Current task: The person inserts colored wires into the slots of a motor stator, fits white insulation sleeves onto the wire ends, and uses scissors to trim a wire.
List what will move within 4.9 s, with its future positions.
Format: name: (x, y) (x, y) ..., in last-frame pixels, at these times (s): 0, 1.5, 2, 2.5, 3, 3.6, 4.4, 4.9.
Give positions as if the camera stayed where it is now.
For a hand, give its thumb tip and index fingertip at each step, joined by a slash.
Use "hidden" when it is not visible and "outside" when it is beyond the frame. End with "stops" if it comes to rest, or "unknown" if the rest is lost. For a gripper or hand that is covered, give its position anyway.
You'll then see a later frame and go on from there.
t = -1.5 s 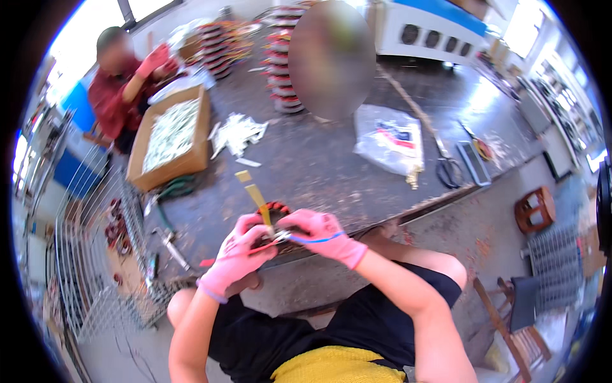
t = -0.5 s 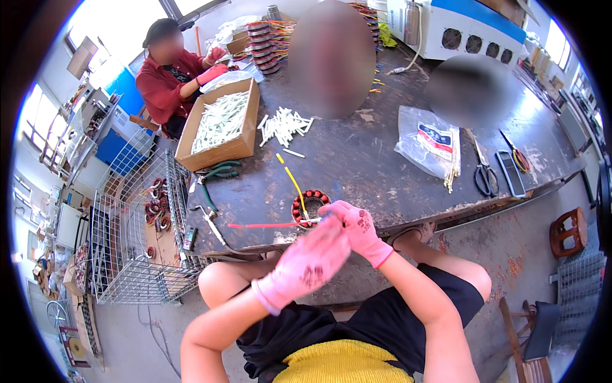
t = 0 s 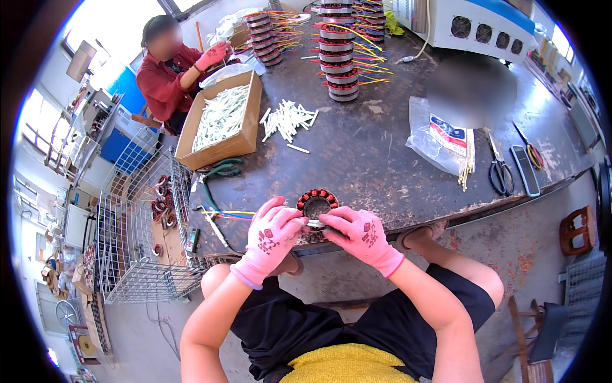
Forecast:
white cable tie: hidden (463, 185) (463, 184) (468, 193) (351, 260) (343, 257) (337, 249) (331, 226)
left hand: (301, 230)/(302, 221) (309, 229)/(315, 219) (311, 230)/(315, 220) (315, 230)/(321, 219) (322, 231)/(325, 220) (325, 231)/(327, 219) (321, 228)/(324, 202) (324, 229)/(320, 196)
right hand: (326, 235)/(323, 217) (464, 200)/(466, 194) (464, 213)/(467, 195) (469, 220)/(472, 215) (366, 297)/(373, 288) (351, 301)/(358, 295) (341, 282)/(343, 269) (337, 253)/(334, 243)

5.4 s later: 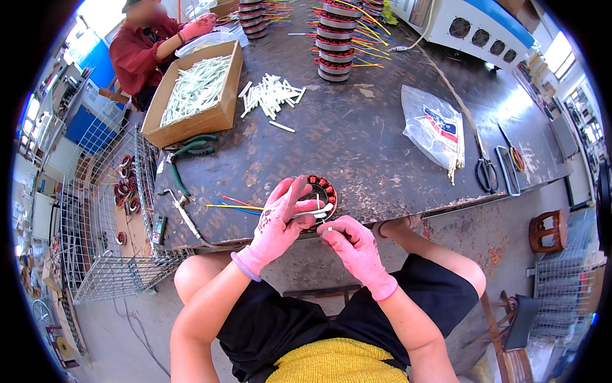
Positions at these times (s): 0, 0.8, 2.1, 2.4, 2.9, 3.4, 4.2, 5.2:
white cable tie: (319, 213) (326, 222) hidden (334, 208) (327, 222) (353, 223) (301, 164) (308, 184)
left hand: (307, 220)/(315, 194) (309, 221)/(322, 208) (319, 221)/(319, 204) (328, 219)/(326, 204) (318, 216)/(320, 195) (316, 219)/(320, 208) (301, 215)/(309, 203) (304, 216)/(312, 208)
right hand: (327, 234)/(319, 231) (328, 235)/(323, 236) (322, 216)/(317, 205) (338, 205)/(335, 200) (329, 214)/(323, 207) (337, 225)/(337, 219) (316, 178)/(309, 175) (453, 203)/(454, 192)

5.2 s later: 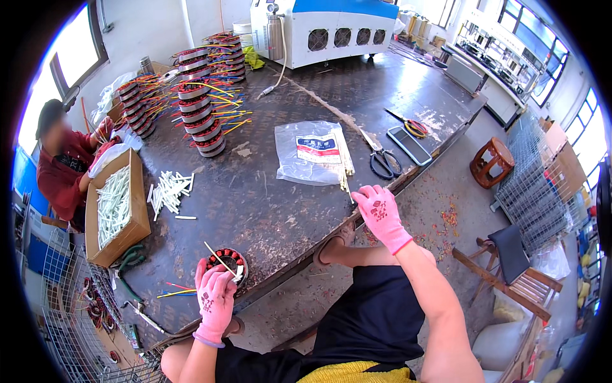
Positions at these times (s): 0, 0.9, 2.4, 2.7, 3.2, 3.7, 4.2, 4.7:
white cable tie: (219, 258) (243, 243) (234, 250) (232, 250) (232, 251) (234, 251) stops
white cable tie: (348, 191) hidden (259, 303) (258, 304) (253, 301) (241, 280) (247, 281) (247, 281)
left hand: (229, 285)/(231, 276) (251, 274)/(246, 270) (234, 287)/(229, 282) (233, 288)/(229, 281) (234, 288)/(230, 280) (235, 285)/(231, 277) (237, 286)/(238, 272) (238, 287)/(240, 275)
right hand: (359, 207)/(354, 197) (361, 224)/(359, 217) (286, 337)/(277, 332) (285, 340)/(276, 336) (276, 334)/(266, 326) (262, 299)/(252, 295) (254, 291)/(249, 290) (251, 291)/(248, 292)

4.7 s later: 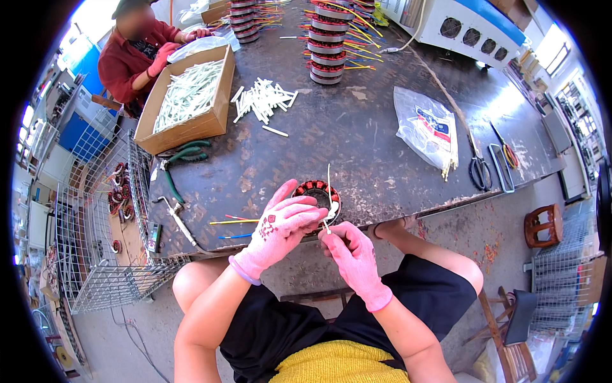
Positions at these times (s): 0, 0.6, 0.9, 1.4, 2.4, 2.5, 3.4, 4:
white cable tie: (326, 225) (325, 223) (327, 226) (329, 225) (327, 225) (326, 230) (334, 217) (340, 220)
right hand: (327, 237)/(322, 237) (323, 232)/(319, 235) (325, 236)/(321, 237) (327, 234)/(321, 235) (324, 225)/(320, 235) (324, 221)/(322, 234) (339, 220)/(336, 204) (334, 226)/(332, 224)

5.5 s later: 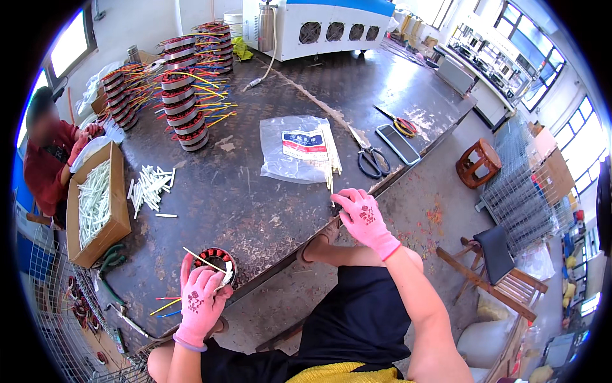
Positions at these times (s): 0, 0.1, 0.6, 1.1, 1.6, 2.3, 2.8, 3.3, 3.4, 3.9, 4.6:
white cable tie: (219, 286) (221, 285) hidden hidden hidden hidden (216, 284) (217, 286) (215, 287) (205, 287) hidden
white cable tie: hidden hidden hidden hidden hidden (336, 173) (313, 235) (268, 275) (265, 278) (248, 287) (246, 297)
right hand: (342, 212)/(335, 200) (344, 215)/(335, 199) (344, 202)/(336, 195) (332, 190)/(330, 186) (334, 190)/(330, 185) (339, 195)/(333, 186) (320, 235)/(316, 223) (291, 261)/(276, 256) (281, 266)/(268, 258) (284, 304)/(252, 299) (278, 317)/(248, 314)

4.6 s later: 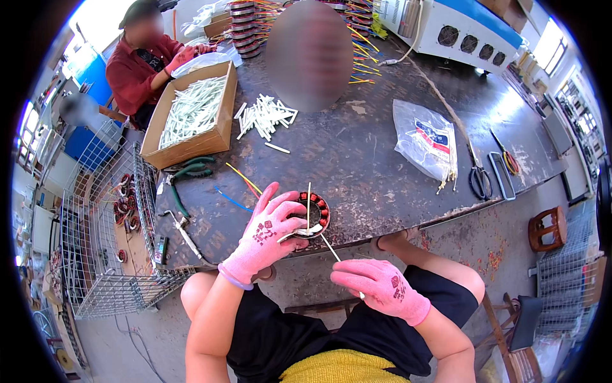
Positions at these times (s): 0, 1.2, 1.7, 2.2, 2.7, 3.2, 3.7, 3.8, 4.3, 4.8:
white cable tie: hidden (313, 203) (315, 202) (320, 211) (324, 214) (326, 216) (323, 219) (316, 213) (310, 199) (321, 207)
white cable tie: hidden (292, 233) (296, 234) (297, 241) (302, 242) (302, 243) (301, 236) (294, 239) (292, 238) (304, 242)
white cable tie: (338, 258) (318, 235) (329, 230) (327, 226) (329, 230) (330, 230) (334, 227) (328, 228) (324, 222) (336, 225)
right hand: (357, 289)/(335, 276) (327, 248)/(318, 236) (331, 235)/(322, 230) (332, 232)/(323, 235) (335, 233)/(327, 239) (335, 233)/(329, 243) (325, 230)/(324, 239) (326, 230)/(327, 235) (327, 213)/(325, 210) (324, 228)/(319, 221)

